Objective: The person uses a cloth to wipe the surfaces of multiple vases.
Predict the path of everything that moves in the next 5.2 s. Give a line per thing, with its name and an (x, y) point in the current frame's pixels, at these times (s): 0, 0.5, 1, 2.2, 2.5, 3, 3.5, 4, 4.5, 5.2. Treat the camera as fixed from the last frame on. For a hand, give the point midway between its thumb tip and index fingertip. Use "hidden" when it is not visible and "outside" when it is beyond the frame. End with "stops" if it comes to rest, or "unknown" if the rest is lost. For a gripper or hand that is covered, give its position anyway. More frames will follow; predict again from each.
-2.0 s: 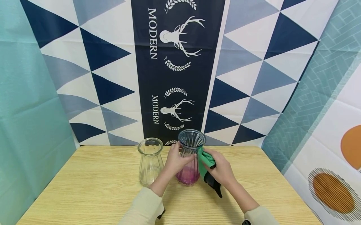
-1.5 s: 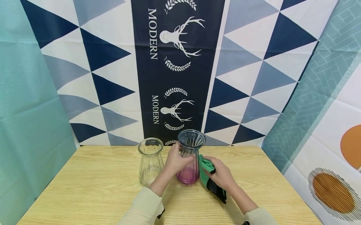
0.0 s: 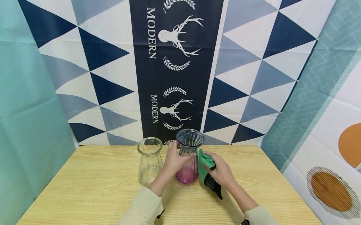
right hand: (210, 159) (209, 153) (208, 163) (207, 158) (208, 163) (207, 154) (207, 161) (207, 159) (206, 152) (206, 162)

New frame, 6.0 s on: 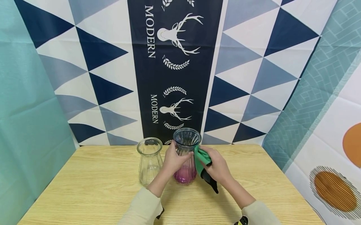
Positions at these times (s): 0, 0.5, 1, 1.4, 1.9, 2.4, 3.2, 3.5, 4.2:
green cloth with black trim: (204, 165) (207, 175) (206, 165) (205, 166) (207, 170) (206, 168) (205, 166) (205, 169) (204, 169)
right hand: (205, 154) (208, 164) (207, 154) (207, 155) (208, 159) (207, 158) (207, 156) (207, 159) (207, 160)

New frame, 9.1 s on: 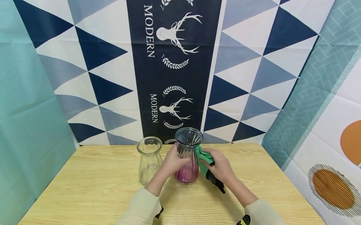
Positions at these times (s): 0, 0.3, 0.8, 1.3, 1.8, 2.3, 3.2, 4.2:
green cloth with black trim: (208, 166) (209, 172) (210, 167) (208, 166) (209, 175) (213, 172) (221, 168) (220, 170)
right hand: (208, 156) (208, 163) (210, 157) (208, 158) (209, 167) (216, 166) (214, 169) (216, 177)

